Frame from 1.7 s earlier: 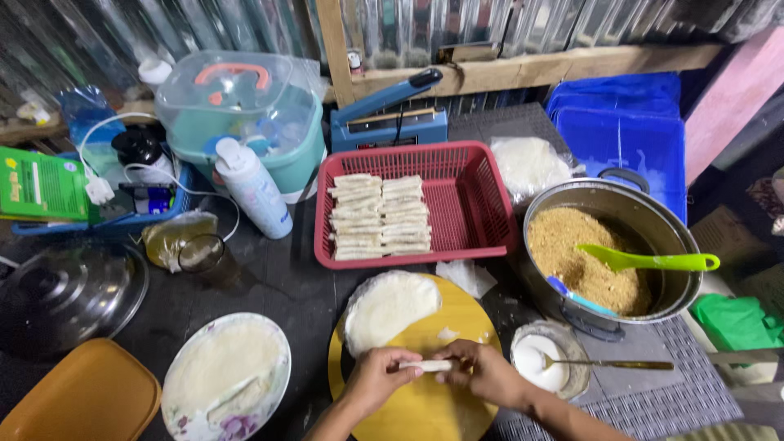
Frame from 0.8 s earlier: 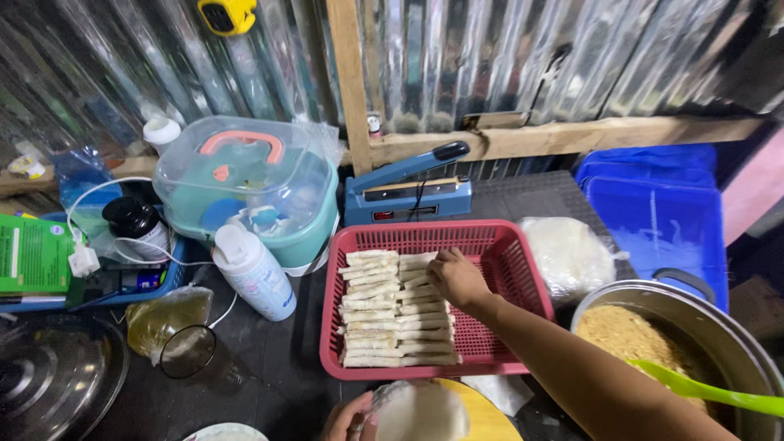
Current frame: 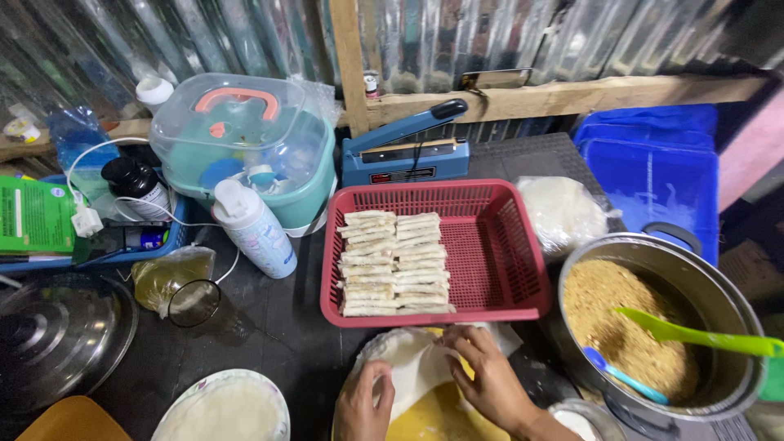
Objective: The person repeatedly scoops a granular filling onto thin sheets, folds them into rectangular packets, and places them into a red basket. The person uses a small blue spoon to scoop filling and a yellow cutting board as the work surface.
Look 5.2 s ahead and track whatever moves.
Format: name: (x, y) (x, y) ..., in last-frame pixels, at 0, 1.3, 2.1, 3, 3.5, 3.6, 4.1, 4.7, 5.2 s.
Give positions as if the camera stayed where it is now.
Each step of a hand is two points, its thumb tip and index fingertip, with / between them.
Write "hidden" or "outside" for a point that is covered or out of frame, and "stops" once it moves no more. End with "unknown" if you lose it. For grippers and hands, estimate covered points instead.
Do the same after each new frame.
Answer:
thin white wrapper sheet: (410, 364) outside outside outside outside outside outside outside outside
small blue spoon: (622, 376) hidden (598, 323) (631, 355) (529, 432) outside outside outside outside
left hand: (389, 376)/(383, 367) outside outside outside outside outside outside outside outside
right hand: (450, 362)/(443, 346) (620, 349)/(606, 331) (614, 325)/(608, 328) (648, 362)/(640, 352) outside/(548, 431) outside outside outside outside

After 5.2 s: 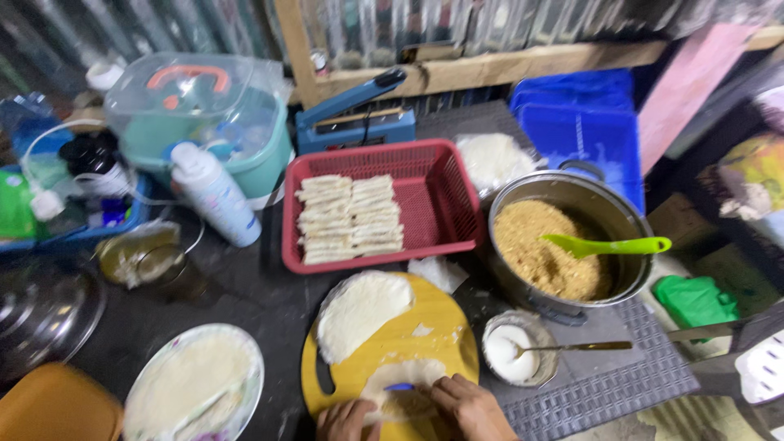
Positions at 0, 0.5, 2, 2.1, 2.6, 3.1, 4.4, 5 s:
thin white wrapper sheet: (405, 388) (405, 389) (404, 390) (409, 389) (414, 387) (409, 387) (405, 377) (405, 372)
small blue spoon: (410, 387) (551, 264) (498, 272) (548, 247) (557, 280) stops
left hand: (380, 421)/(374, 401) (377, 411)/(366, 399) (407, 436)/(401, 432) outside (408, 416)/(408, 409) (391, 428)/(386, 421) (377, 398)/(374, 395) (403, 397)/(404, 375)
right hand: (439, 413)/(424, 387) (565, 268)/(557, 261) (524, 305)/(520, 293) (561, 277)/(556, 254) (470, 390)/(459, 372) (447, 414)/(444, 402) (448, 389)/(442, 376) (424, 391)/(414, 366)

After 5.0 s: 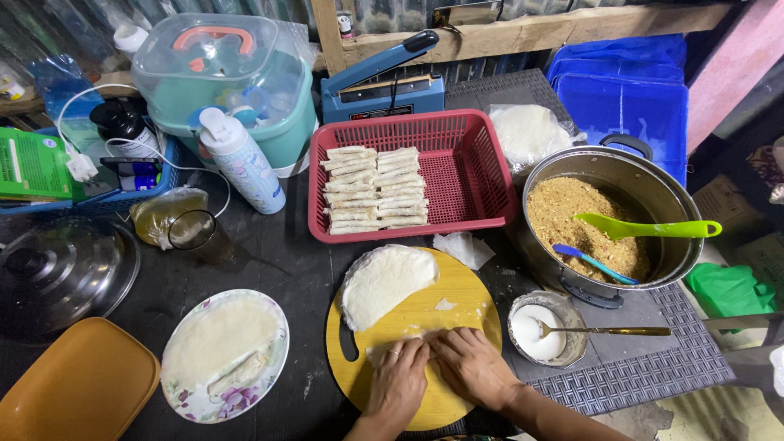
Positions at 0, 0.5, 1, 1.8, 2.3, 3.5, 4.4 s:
left hand: (420, 370)/(422, 348) (416, 381)/(415, 351) (401, 358)/(399, 347) (418, 379)/(419, 360) (441, 394)/(432, 356) (441, 406)/(433, 362) (410, 384)/(406, 370)
right hand: (442, 365)/(433, 340) (453, 380)/(444, 352) (451, 363)/(433, 346) (445, 379)/(431, 357) (461, 365)/(458, 344) (463, 365)/(461, 349) (437, 403)/(421, 366)

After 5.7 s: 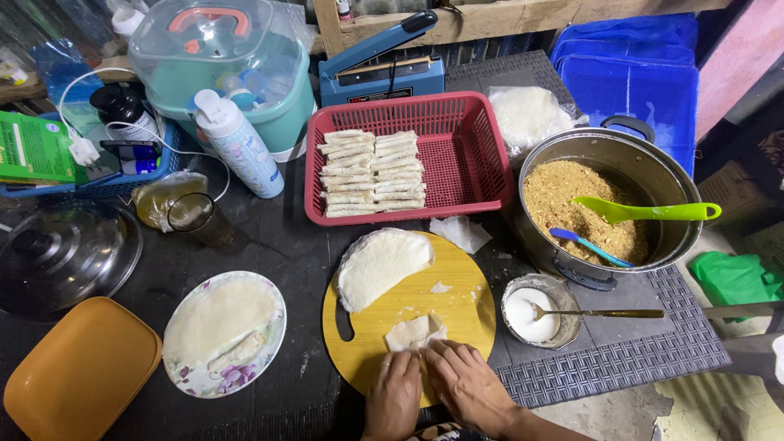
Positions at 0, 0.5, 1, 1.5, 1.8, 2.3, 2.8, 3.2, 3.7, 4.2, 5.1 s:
right hand: (436, 386)/(426, 346) (500, 322)/(515, 292) (469, 340)/(432, 311) (469, 352)/(442, 322) (464, 347)/(443, 318) (473, 323)/(466, 283) (490, 328)/(490, 303) (461, 339)/(410, 318) (465, 328)/(456, 285) (470, 337)/(451, 312) (418, 358)/(375, 338)

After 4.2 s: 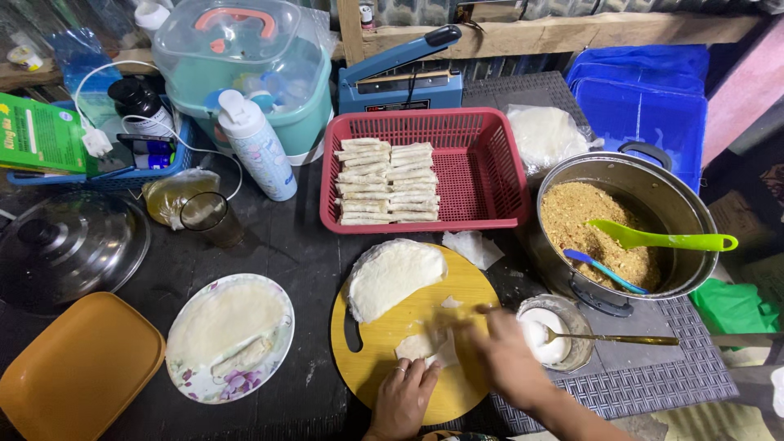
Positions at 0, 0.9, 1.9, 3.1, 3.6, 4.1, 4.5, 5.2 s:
left hand: (428, 385)/(432, 365) (430, 396)/(432, 379) (425, 392)/(434, 367) (429, 378)/(426, 373) (429, 380)/(427, 368) (429, 374)/(428, 366) (427, 365)/(426, 359) (423, 360)/(423, 361)
right hand: (483, 353)/(464, 326) (429, 371)/(387, 348) (479, 362)/(446, 325) (449, 382)/(441, 365) (447, 380)/(440, 359) (450, 381)/(438, 361) (447, 372)/(440, 355) (441, 360)/(436, 351)

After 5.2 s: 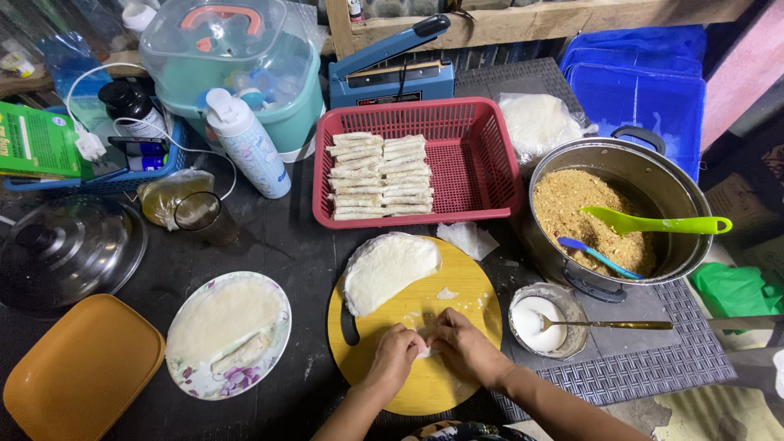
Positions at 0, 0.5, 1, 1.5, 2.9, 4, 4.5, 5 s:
left hand: (419, 351)/(419, 352) (415, 351)/(409, 346) (407, 361)/(412, 349) (400, 364)/(411, 345) (401, 363)/(409, 352) (407, 343)/(408, 343) (399, 347)/(409, 340) (400, 346)/(412, 332)
right hand: (436, 351)/(430, 342) (444, 359)/(428, 343) (440, 367)/(422, 346) (443, 364)/(425, 343) (446, 365)/(433, 341) (444, 350)/(438, 337) (444, 340)/(436, 331) (449, 354)/(429, 330)

